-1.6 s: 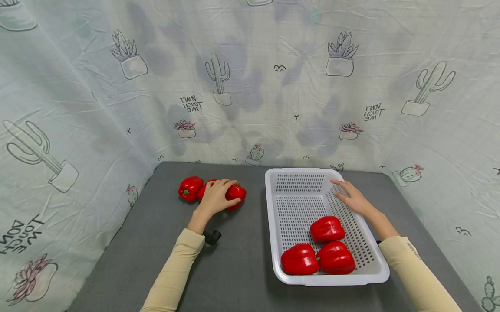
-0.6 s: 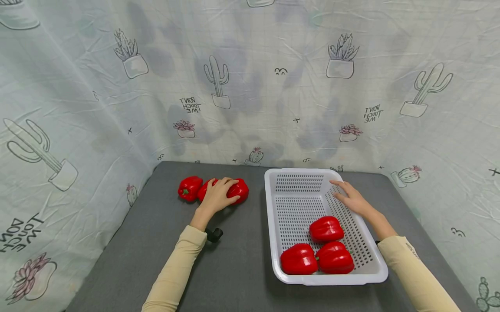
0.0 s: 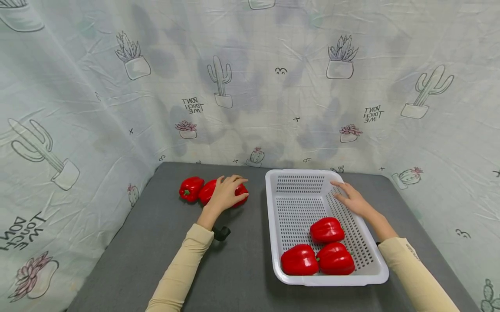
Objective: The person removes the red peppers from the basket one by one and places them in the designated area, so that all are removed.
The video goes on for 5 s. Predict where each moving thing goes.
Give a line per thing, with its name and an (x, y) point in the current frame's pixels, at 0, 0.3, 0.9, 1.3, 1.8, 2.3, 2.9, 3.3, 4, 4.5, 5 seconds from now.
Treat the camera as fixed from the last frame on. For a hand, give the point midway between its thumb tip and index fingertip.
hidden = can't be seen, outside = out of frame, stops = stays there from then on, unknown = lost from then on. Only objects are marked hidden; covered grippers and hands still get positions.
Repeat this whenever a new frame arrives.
red bell pepper: (300, 261) (300, 261) (300, 261) (300, 261) (300, 261) (300, 261) (300, 261) (299, 257) (299, 257) (301, 253) (306, 243)
left hand: (245, 188) (257, 188) (286, 200) (299, 216) (310, 236) (310, 250) (309, 255) (306, 258) (304, 258) (306, 253) (307, 244)

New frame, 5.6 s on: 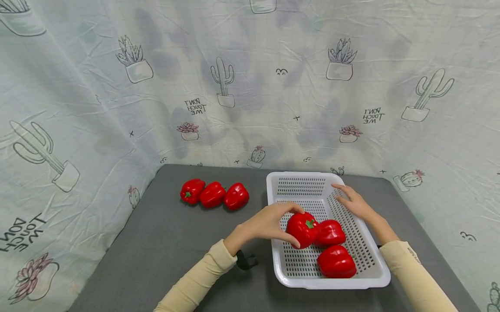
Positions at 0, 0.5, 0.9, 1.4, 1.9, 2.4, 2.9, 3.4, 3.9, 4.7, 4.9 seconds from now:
red bell pepper: (302, 230) (287, 214) (272, 208) (253, 207) (238, 213) (220, 216) (199, 216) (186, 215) (184, 211) stops
left hand: (302, 231) (284, 216) (269, 209) (250, 208) (235, 213) (217, 216) (197, 213) (184, 210) (180, 204) (177, 200) (179, 197)

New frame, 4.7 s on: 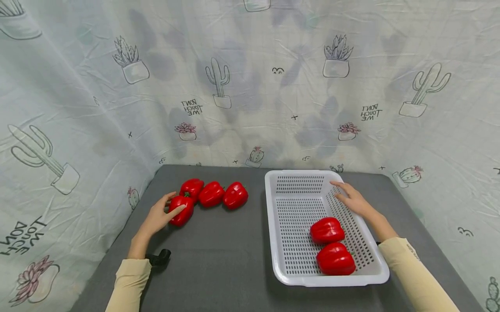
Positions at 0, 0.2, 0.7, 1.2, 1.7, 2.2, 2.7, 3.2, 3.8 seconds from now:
left hand: (175, 200) (177, 197) (190, 186) (209, 181) (227, 182) (247, 182) (267, 188) (287, 199) (310, 212)

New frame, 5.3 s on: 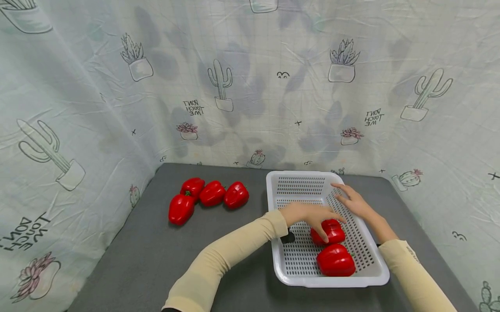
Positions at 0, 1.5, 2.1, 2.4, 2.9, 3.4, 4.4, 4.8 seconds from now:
red bell pepper: (328, 232) (330, 226) (329, 221) (324, 218) (314, 214) (299, 210) (271, 198) (260, 195)
left hand: (337, 235) (337, 232) (334, 226) (329, 223) (319, 217) (304, 213) (274, 200) (263, 198)

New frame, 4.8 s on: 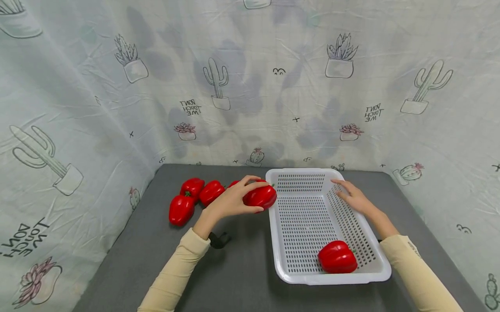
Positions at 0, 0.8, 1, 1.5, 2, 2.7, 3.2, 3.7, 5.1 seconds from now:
red bell pepper: (259, 195) (237, 204) (232, 206) (222, 212) (214, 214) (211, 215) stops
left hand: (263, 198) (238, 206) (233, 208) (223, 213) (215, 216) (212, 216) (213, 215) (217, 212) (264, 207)

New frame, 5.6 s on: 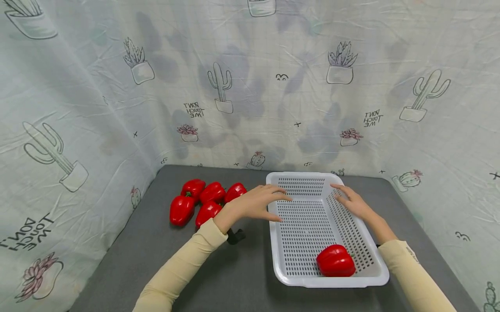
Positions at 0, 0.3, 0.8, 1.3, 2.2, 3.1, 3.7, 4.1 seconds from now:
red bell pepper: (336, 261) (336, 261) (336, 261) (336, 261) (336, 261) (336, 262) (336, 260) (335, 250)
left hand: (285, 213) (298, 217) (320, 224) (336, 236) (347, 260) (344, 268) (343, 267) (340, 254)

